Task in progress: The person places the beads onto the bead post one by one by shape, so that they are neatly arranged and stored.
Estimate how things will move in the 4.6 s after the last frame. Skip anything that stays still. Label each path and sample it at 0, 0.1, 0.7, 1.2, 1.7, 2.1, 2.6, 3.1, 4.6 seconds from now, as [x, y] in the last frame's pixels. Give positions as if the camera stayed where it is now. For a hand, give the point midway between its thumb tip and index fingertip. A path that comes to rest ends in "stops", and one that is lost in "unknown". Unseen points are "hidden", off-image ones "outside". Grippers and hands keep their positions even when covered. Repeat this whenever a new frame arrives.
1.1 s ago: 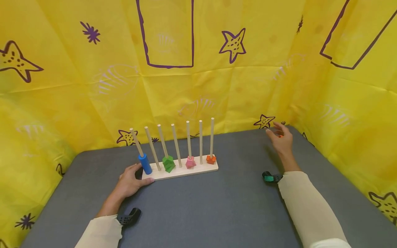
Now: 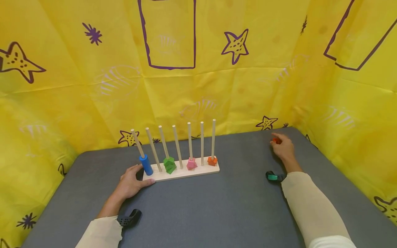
orange star bead: [275, 141] [274, 141] [273, 141] [273, 136] [262, 127] [256, 118] [236, 111] [218, 112] [213, 136]
right hand: [272, 138] [271, 139] [269, 140] [268, 134] [262, 125] [253, 117] [233, 108] [214, 110] [208, 135]

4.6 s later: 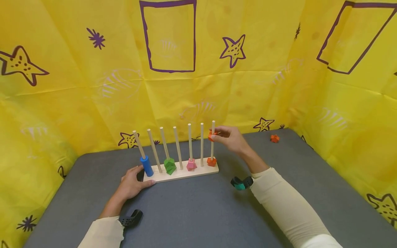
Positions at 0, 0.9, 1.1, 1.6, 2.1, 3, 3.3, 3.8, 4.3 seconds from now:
orange star bead: [212, 136] [212, 150] [212, 153] stops
right hand: [208, 135] [207, 152] [207, 154] [208, 156] [218, 149] [258, 133] [268, 129] [275, 128] [275, 131]

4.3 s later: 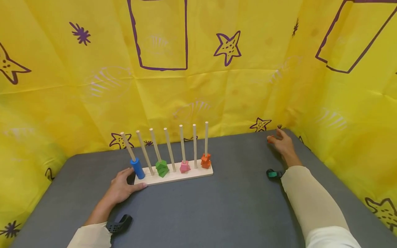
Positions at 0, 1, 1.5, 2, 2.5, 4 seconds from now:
orange star bead: [270, 141] [272, 138] [269, 129] [262, 119] [245, 114] [201, 123]
right hand: [272, 132] [269, 135] [269, 127] [260, 116] [244, 112] [201, 119]

